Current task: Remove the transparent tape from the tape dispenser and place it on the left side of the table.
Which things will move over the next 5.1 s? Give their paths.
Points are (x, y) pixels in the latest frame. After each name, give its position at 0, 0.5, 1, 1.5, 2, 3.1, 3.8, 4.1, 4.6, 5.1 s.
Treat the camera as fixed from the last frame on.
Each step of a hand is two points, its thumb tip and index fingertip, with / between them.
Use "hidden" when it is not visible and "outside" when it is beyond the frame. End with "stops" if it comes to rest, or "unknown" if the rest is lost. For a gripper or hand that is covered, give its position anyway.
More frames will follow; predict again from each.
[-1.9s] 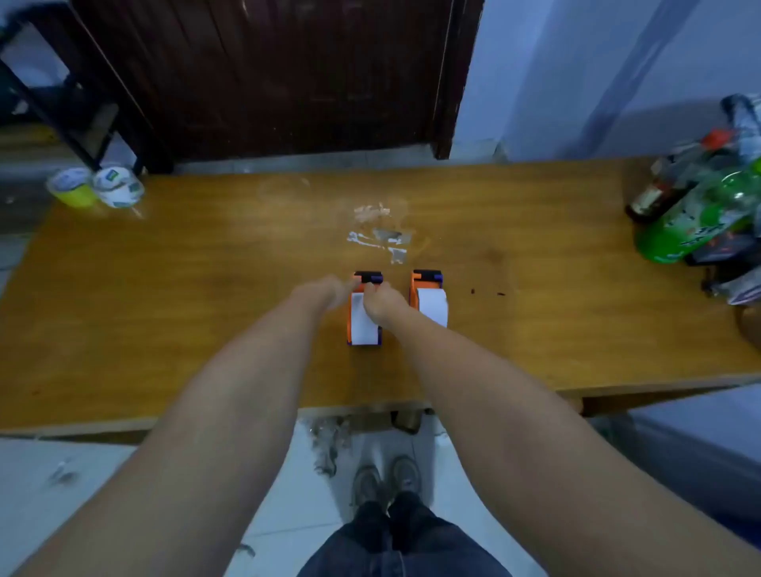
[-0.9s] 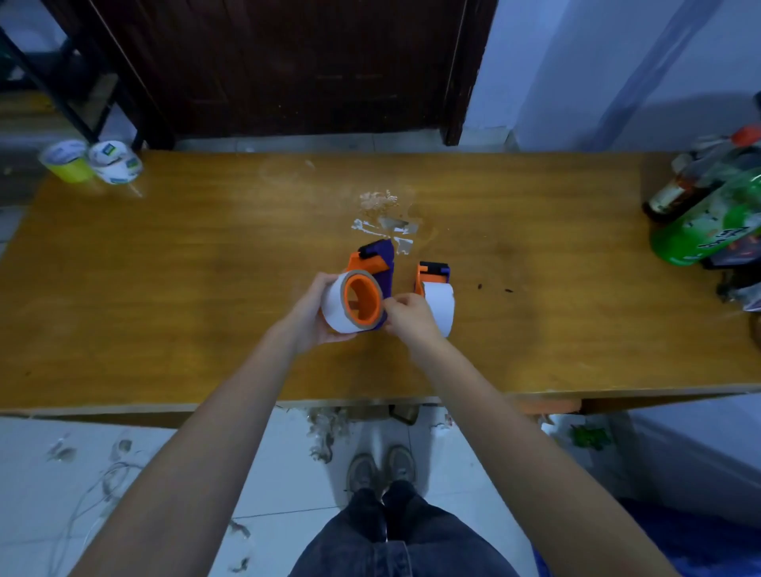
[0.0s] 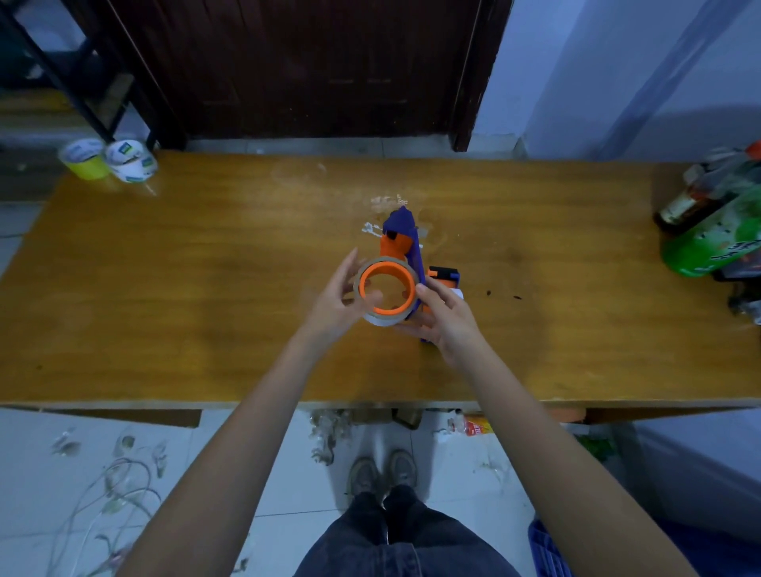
orange and blue tape dispenser: (396, 262) (394, 266) (395, 265) (405, 262) (405, 267) (378, 311) (385, 300) stops
translucent whitish tape roll: (386, 290) (387, 294) (389, 291) (401, 290) (398, 284) (355, 283) (335, 293) (283, 319) (76, 371) outside
left hand: (391, 289)/(360, 251) (401, 331)/(385, 270) (402, 330)/(385, 265) (413, 330)/(395, 259) (412, 328)/(391, 253) (383, 304)/(341, 265) (366, 315)/(319, 274) (254, 323)/(247, 319) (23, 393)/(45, 386) outside
right hand: (412, 287)/(417, 276) (412, 294)/(414, 282) (415, 290)/(415, 279) (426, 300)/(425, 277) (428, 283)/(420, 277) (389, 320)/(382, 329) (363, 286)/(359, 301) (306, 312)/(301, 324) (96, 365)/(105, 373) outside

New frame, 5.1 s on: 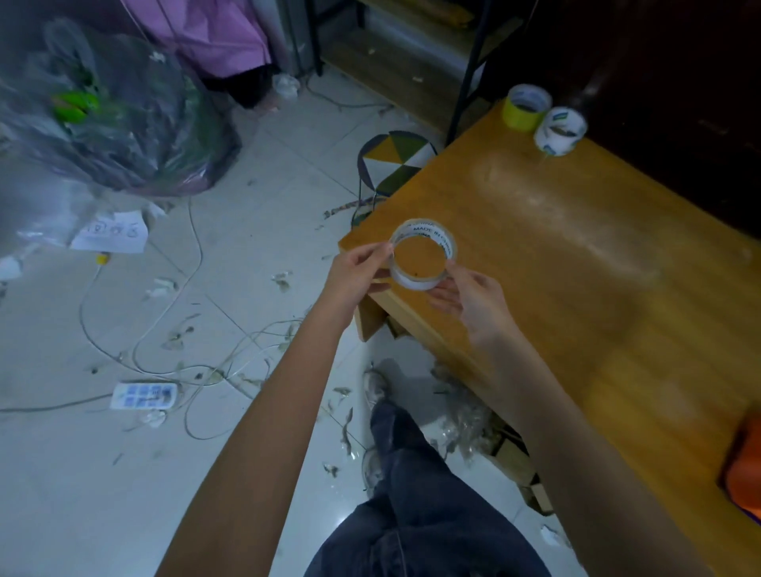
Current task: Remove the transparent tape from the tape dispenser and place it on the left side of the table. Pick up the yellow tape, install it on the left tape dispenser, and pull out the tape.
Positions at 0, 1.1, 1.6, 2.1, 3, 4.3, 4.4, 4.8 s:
translucent whitish tape roll: (421, 255) (458, 144) (482, 150) (483, 143) (524, 104) stops
yellow tape roll: (526, 108) (526, 108) (526, 108) (524, 105) (559, 126) (583, 323) (607, 359) (739, 531)
left hand: (389, 244)/(392, 243) (437, 119)/(438, 126) (468, 120)/(465, 130) (467, 160)/(480, 146) (515, 126)/(532, 105) (575, 295)/(580, 293) (596, 326)/(601, 322) (729, 489)/(716, 483)
right hand: (445, 262)/(437, 272) (463, 134)/(470, 149) (495, 149)/(488, 162) (518, 125)/(522, 109) (538, 160)/(545, 135) (579, 346)/(582, 356) (604, 385)/(606, 391) outside

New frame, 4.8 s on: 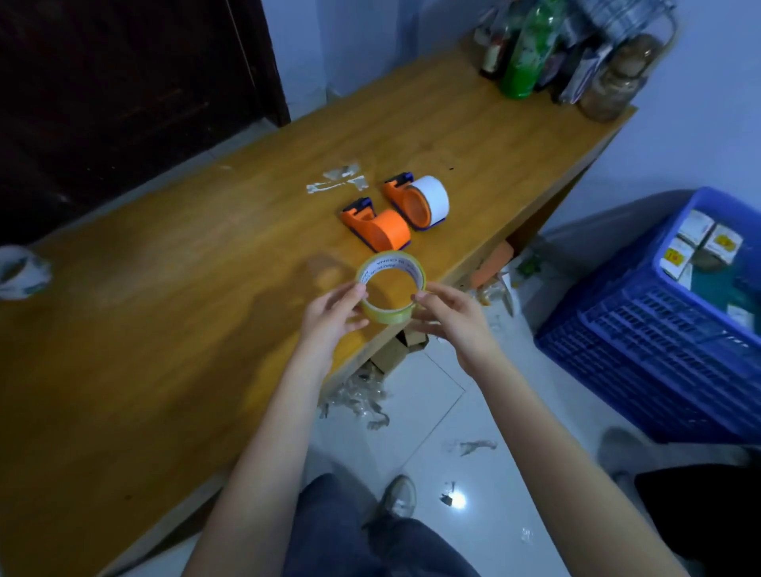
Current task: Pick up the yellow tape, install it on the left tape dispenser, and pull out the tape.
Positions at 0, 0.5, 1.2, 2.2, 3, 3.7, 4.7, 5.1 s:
orange and blue tape dispenser: (376, 226) (376, 226) (376, 226) (365, 239) (363, 242) (365, 236) (369, 228) (383, 238)
yellow tape roll: (390, 287) (425, 225) (409, 159) (386, 208) (383, 226) (377, 247) (367, 235) (383, 242)
left hand: (362, 286)/(362, 285) (401, 227)/(395, 230) (375, 175)/(377, 170) (375, 233)/(368, 245) (347, 245)/(357, 248) (356, 246)/(346, 253) (353, 199)/(349, 221) (372, 184)/(354, 217)
right hand: (416, 291)/(418, 284) (450, 225)/(443, 224) (431, 155)/(424, 154) (403, 187)/(393, 192) (397, 210)/(393, 222) (397, 239)/(397, 244) (376, 228)/(367, 224) (393, 236)/(378, 233)

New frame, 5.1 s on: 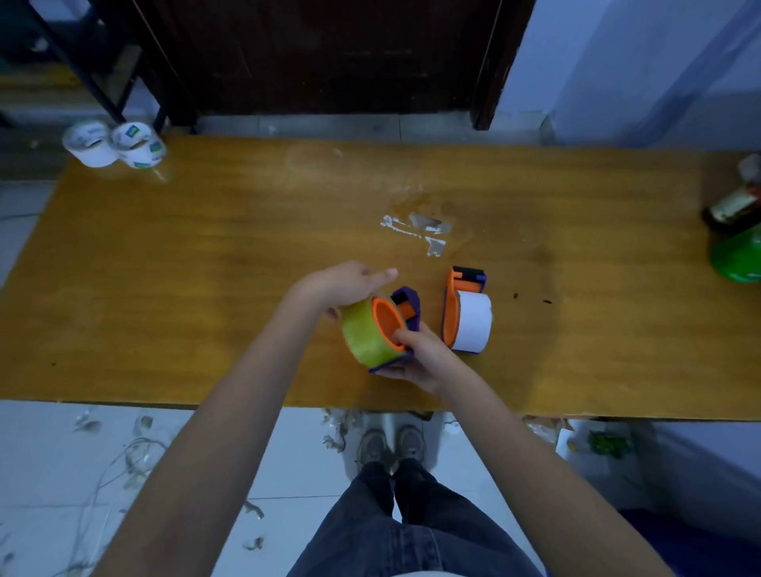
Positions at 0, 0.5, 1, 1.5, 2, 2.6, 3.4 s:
orange and blue tape dispenser: (395, 322) (403, 319) (405, 306) (415, 299) (394, 306) (395, 292) (377, 304)
yellow tape roll: (375, 332) (397, 333) (401, 324) (400, 316) (396, 349) (406, 334) (394, 352)
left hand: (398, 272)/(371, 285) (418, 303)/(408, 297) (404, 308)/(403, 296) (381, 294)/(378, 301) (366, 245)/(361, 252) (353, 204)/(345, 216) (350, 188)/(343, 198)
right hand: (384, 336)/(385, 317) (390, 336)/(386, 306) (391, 320)/(387, 302) (397, 320)/(392, 297) (392, 347)/(378, 310) (395, 335)/(381, 305) (387, 347)/(368, 308)

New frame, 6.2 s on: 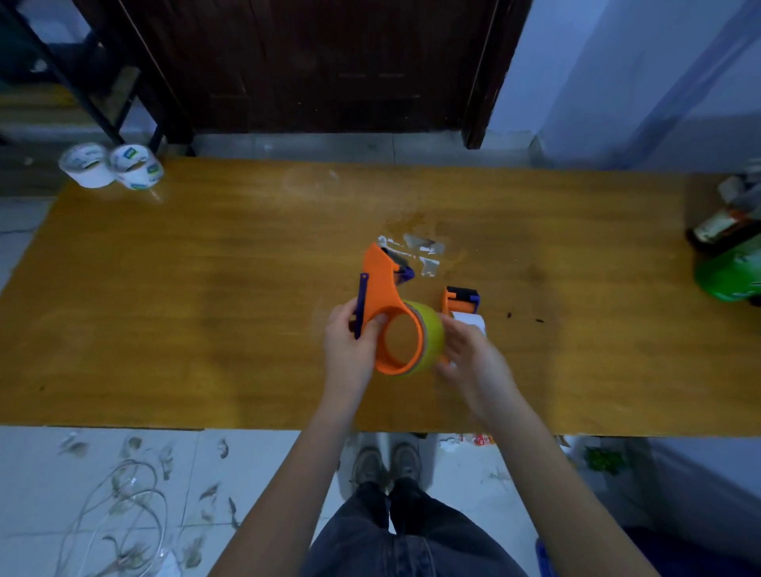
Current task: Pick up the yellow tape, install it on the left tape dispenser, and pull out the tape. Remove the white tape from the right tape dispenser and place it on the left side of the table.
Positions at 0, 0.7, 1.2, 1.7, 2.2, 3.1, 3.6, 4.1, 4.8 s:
orange and blue tape dispenser: (461, 310) (461, 310) (461, 310) (468, 321) (497, 312) (496, 294) (492, 297) (504, 297) (478, 308)
yellow tape roll: (417, 338) (387, 354) (395, 352) (382, 354) stops
white tape roll with green core: (470, 325) (470, 325) (470, 325) (476, 339) (488, 333) (500, 325) (499, 329) (524, 316) (464, 287)
left hand: (384, 314)/(375, 299) (377, 318)/(367, 307) (382, 309)/(358, 284) (495, 336)/(447, 318) (471, 321)/(466, 317) (486, 373)/(463, 286) (475, 375)/(460, 287) (501, 365)/(483, 276) (472, 310)/(420, 275)
right hand: (444, 325)/(427, 318) (410, 341)/(404, 323) (499, 327)/(508, 313) (492, 339)/(473, 342) (504, 329)/(496, 330) (503, 326)/(499, 300) (508, 329)/(484, 305) (523, 323)/(481, 303) (478, 328)/(464, 320)

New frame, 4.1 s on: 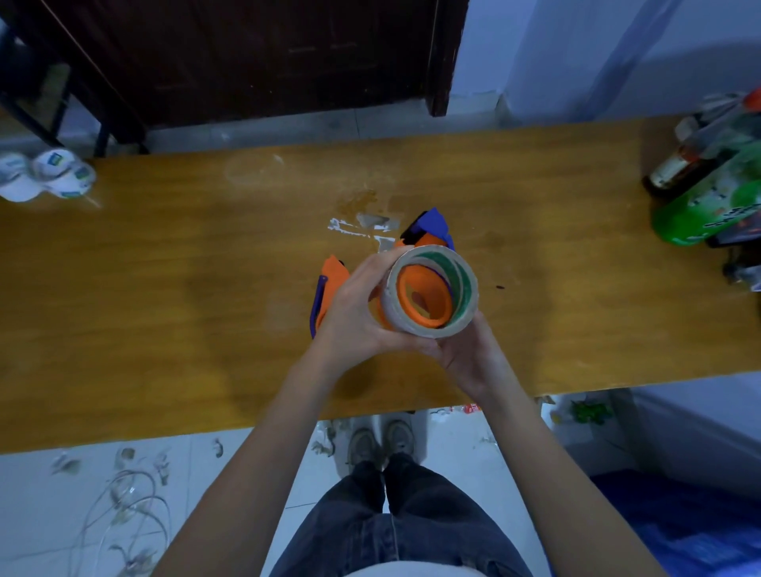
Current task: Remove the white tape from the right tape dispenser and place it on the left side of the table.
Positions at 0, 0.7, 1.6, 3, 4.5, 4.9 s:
orange and blue tape dispenser: (427, 271) (417, 285) (406, 304) (268, 376) hidden hidden
white tape roll with green core: (429, 292) (378, 269) (401, 301) outside outside (25, 235)
left hand: (438, 341)/(415, 250) (403, 288)/(360, 256) (426, 326)/(384, 281) outside outside (15, 241)/(29, 244)
right hand: (458, 294)/(424, 278) (427, 303)/(414, 296) (427, 325)/(420, 324) (26, 427)/(68, 396) (16, 264)/(47, 263) (43, 235)/(66, 236)

